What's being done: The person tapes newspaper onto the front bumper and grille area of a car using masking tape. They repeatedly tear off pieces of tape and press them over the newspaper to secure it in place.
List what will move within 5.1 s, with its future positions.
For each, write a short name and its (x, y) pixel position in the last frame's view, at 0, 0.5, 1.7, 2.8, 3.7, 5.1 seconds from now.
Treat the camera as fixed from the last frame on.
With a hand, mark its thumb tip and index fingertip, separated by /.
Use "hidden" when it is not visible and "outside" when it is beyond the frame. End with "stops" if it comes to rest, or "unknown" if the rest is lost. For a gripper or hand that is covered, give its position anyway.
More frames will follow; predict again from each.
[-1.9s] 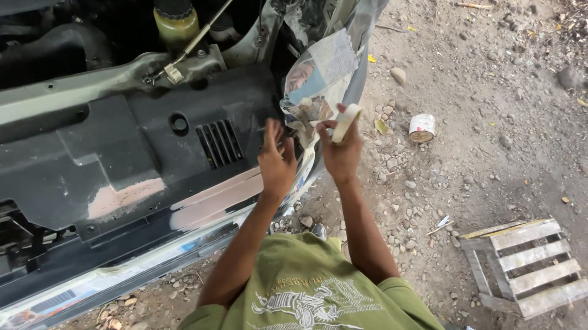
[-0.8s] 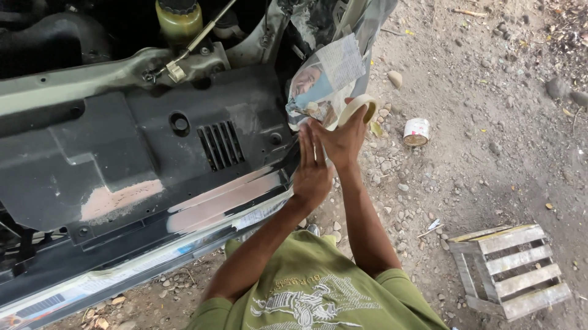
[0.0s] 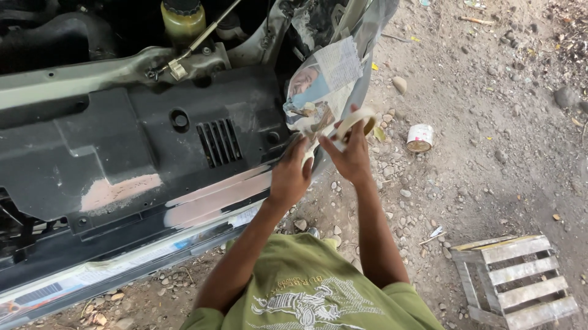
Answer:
roll of masking tape: (356, 125) (328, 156) (336, 154) (339, 110) (348, 111) (329, 172)
newspaper sheet with face photo: (322, 85) (322, 85) (322, 85) (330, 78) (339, 77) (323, 95)
left hand: (313, 161)/(301, 136) (317, 163)/(320, 154) (318, 165)/(317, 158) (297, 117)/(304, 103) (304, 116)/(305, 116) (328, 196)/(325, 170)
right hand: (323, 136)/(359, 109) (318, 182)/(319, 175) (320, 178)/(326, 181) (308, 118)/(330, 89) (313, 119)/(334, 103) (324, 201)/(322, 189)

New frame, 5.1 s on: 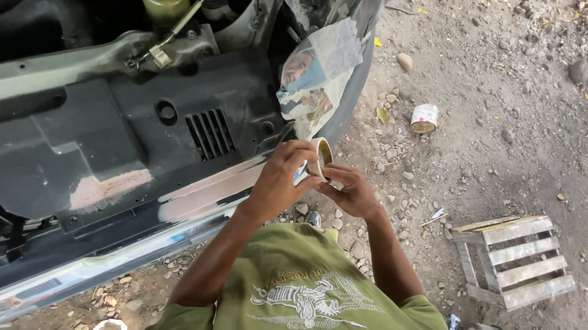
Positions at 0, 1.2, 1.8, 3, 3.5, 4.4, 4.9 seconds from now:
roll of masking tape: (321, 158) (312, 171) (361, 156) (330, 130) (325, 125) (318, 124) (312, 120)
newspaper sheet with face photo: (319, 73) (319, 73) (319, 73) (319, 71) (313, 73) (309, 77) (307, 76)
left hand: (319, 182)/(315, 156) (298, 184)/(293, 174) (281, 128)/(280, 125) (290, 117)/(278, 98) (289, 121)/(279, 103) (282, 129)/(280, 106) (287, 123)/(277, 105)
right hand: (315, 187)/(313, 175) (307, 191)/(304, 186) (334, 153)/(347, 131) (296, 128)/(300, 126) (297, 127)/(298, 125) (290, 135)/(291, 115) (298, 135)/(285, 113)

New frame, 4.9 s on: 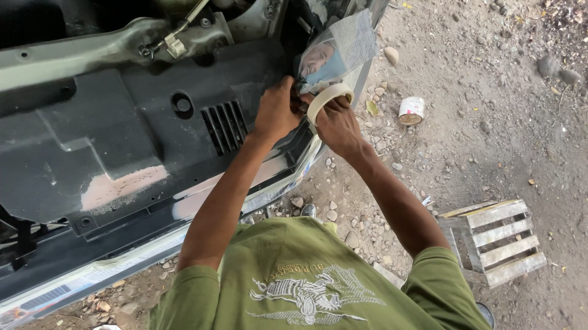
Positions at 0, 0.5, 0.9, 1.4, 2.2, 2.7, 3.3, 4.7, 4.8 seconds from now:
roll of masking tape: (331, 103) (340, 87) (369, 100) (358, 127) (367, 108) (403, 119) (378, 56) (383, 51) (384, 52)
newspaper sheet with face photo: (335, 56) (337, 55) (344, 64) (344, 64) (344, 64) (344, 64) (342, 66) (349, 62) (349, 60)
left hand: (303, 107)/(294, 88) (307, 107)/(295, 85) (297, 114)/(289, 84) (355, 138)/(354, 125) (360, 135)/(356, 134) (356, 141)/(351, 142) (327, 82)/(327, 48) (328, 65)/(330, 58) (327, 63)/(326, 53)
right hand: (315, 119)/(304, 96) (309, 111)/(323, 88) (327, 111)/(344, 103) (346, 151)/(346, 137) (367, 131)/(358, 125) (380, 138)/(378, 105) (352, 59)/(377, 33) (358, 59)/(385, 29) (357, 60)/(386, 30)

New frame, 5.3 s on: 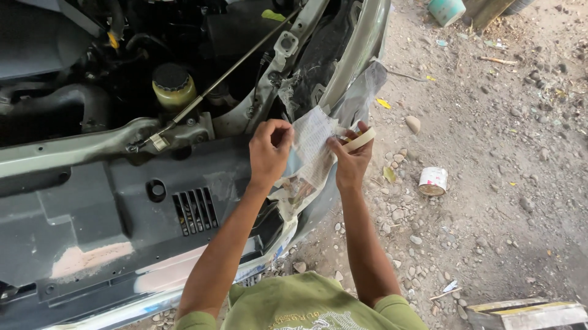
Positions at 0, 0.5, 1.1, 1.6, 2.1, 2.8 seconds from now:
roll of masking tape: (358, 140) (356, 142) (342, 96) (336, 96) (333, 99) (325, 97)
left hand: (291, 130)/(288, 128) (320, 150)/(321, 126) (321, 150)/(321, 126) (321, 147)/(320, 125) (318, 165)/(312, 143) (316, 163)/(312, 141)
right hand: (332, 140)/(358, 122) (330, 141)/(356, 124) (312, 108)/(330, 78) (306, 112)/(325, 81) (304, 116)/(321, 83) (300, 121)/(311, 75)

